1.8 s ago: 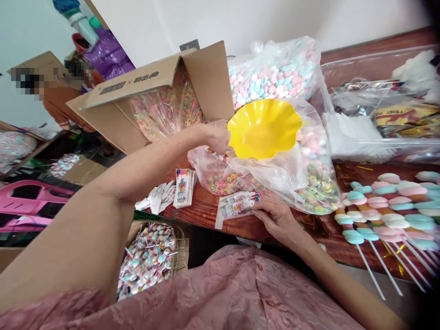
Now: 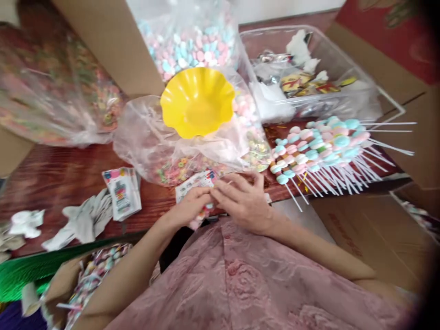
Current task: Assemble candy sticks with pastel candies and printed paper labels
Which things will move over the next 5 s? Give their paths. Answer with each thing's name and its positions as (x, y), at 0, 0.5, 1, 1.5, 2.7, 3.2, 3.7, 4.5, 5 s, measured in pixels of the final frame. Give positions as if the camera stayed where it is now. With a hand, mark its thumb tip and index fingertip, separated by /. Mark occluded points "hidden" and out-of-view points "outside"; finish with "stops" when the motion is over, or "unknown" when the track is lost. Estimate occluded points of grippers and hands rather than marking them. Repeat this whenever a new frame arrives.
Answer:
wrapped pastel candy stick: (201, 214) (200, 209) (198, 205) (214, 198) (218, 205) (209, 190) (212, 216) (218, 199) (200, 232)
gold twist tie: hidden hidden hidden (221, 179) (224, 185) hidden hidden (225, 191) (222, 233)
left hand: (220, 199)/(219, 206) (220, 209)/(221, 215) (204, 190)/(204, 189) (222, 180)/(225, 181) (220, 188)/(223, 184) (207, 185)/(209, 178) (214, 195)/(217, 200) (227, 199)/(223, 210) (223, 238)/(221, 234)
right hand: (224, 197)/(216, 193) (237, 199)/(235, 201) (242, 180)/(240, 183) (226, 182)/(220, 184) (230, 199)/(222, 201) unknown

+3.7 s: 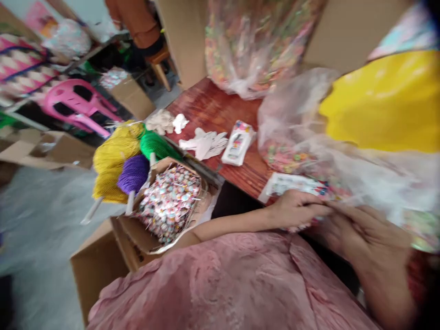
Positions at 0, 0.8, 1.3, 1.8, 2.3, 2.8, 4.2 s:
wrapped pastel candy stick: (304, 225) (341, 221) (309, 232) (342, 203) (305, 217) hidden hidden
gold twist tie: hidden (360, 221) (342, 258) hidden hidden hidden hidden
left hand: (330, 211)/(328, 218) (363, 233)/(338, 234) (347, 265)/(335, 257) (358, 225)/(336, 219) (324, 201)/(329, 171) (260, 199)/(261, 196) (301, 194)/(296, 197)
right hand: (329, 212)/(323, 203) (347, 232)/(347, 236) (366, 274)/(340, 256) (354, 226)/(344, 228) (305, 193)/(303, 201) (289, 212)/(284, 213) outside

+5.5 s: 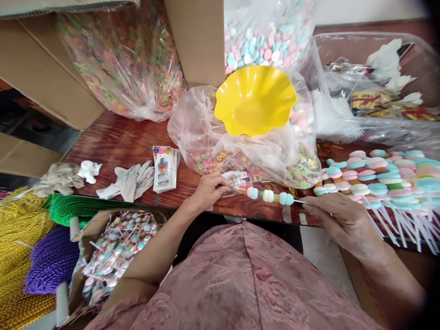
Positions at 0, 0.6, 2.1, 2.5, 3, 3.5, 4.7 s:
pastel candy stick: (270, 196) (268, 192) (258, 207) (263, 192) (272, 195) (265, 197) (252, 202)
printed clear candy wrapper: (234, 181) (234, 181) (240, 187) (239, 185) (237, 186) (235, 189) (240, 197)
left hand: (232, 188)/(228, 191) (230, 190)/(229, 192) (235, 196)/(235, 199) (232, 195)/(232, 198) (232, 195)/(228, 197) (233, 196)/(230, 199) (233, 200)/(231, 205)
right hand: (310, 208)/(301, 202) (306, 205)/(297, 202) (303, 210)/(289, 204) (304, 207)/(290, 200) (317, 211)/(304, 201) (309, 207)/(293, 203) (287, 203)/(279, 206)

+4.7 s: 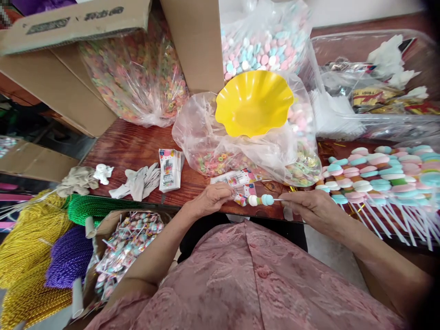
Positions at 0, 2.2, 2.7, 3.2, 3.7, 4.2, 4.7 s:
pastel candy stick: (252, 200) (248, 198) (241, 197) (245, 198) (240, 194) (235, 202) (243, 211)
printed clear candy wrapper: (239, 194) (241, 198) (241, 197) (245, 197) (242, 191) (237, 200) (243, 211)
left hand: (233, 198)/(232, 203) (259, 216)/(258, 203) (255, 221)/(254, 199) (263, 212)/(262, 203) (244, 182)/(245, 189) (253, 191)/(246, 202) (244, 218)/(239, 221)
right hand: (285, 199)/(279, 204) (276, 193)/(274, 197) (256, 194)/(258, 197) (264, 190)/(262, 195) (251, 183)/(253, 186) (256, 188)/(249, 187) (251, 211)/(251, 219)

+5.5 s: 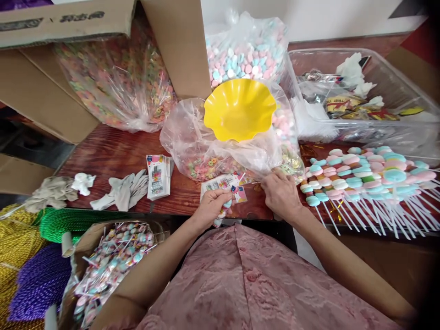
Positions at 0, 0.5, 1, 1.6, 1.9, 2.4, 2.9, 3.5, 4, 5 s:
pastel candy stick: (225, 204) (239, 199) (236, 199) (240, 200) (241, 208) (234, 228) (229, 236) (241, 167) (191, 220) hidden
printed clear candy wrapper: (226, 203) (239, 199) (236, 197) (240, 199) (242, 207) (235, 228) (230, 236) (241, 170) (191, 220) hidden
printed clear candy wrapper: hidden hidden hidden hidden hidden hidden hidden hidden (222, 188) (231, 179)
gold twist tie: hidden (241, 187) (241, 194) (244, 192) (247, 200) (251, 213) hidden hidden hidden hidden
left hand: (235, 195)/(235, 202) (242, 192)/(241, 203) (240, 190)/(239, 199) (247, 197)/(243, 209) (251, 203)/(246, 211) (258, 227)/(253, 227) (256, 254)/(253, 243) (252, 203)/(243, 202) (200, 226)/(201, 227) (227, 193)/(233, 191)
right hand: (267, 185)/(264, 188) (246, 190)/(238, 189) (247, 197)/(249, 183) (247, 202)/(251, 208) (248, 208)/(253, 214) (267, 224)/(256, 225) (256, 235)/(252, 240) (248, 187)/(251, 195) (211, 212)/(206, 215) (423, 197)/(419, 193)

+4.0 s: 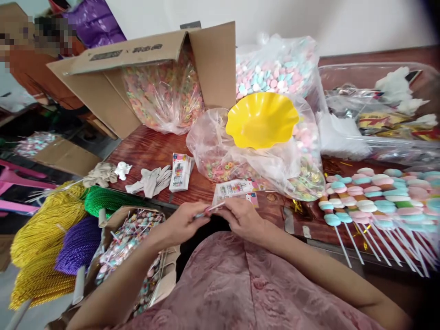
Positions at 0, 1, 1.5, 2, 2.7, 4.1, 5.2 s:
pastel candy stick: hidden hidden hidden (316, 184) (258, 197) (246, 205) (246, 196)
printed clear candy wrapper: (235, 190) (244, 183) (241, 183) (238, 184) (236, 184) (235, 199) (246, 192)
left hand: (211, 220)/(212, 223) (240, 197)/(245, 196) (237, 194)/(239, 197) (231, 191)/(229, 197) (234, 192)/(231, 196) (238, 204)/(236, 201) (250, 190)/(249, 194)
right hand: (222, 210)/(218, 212) outside unknown

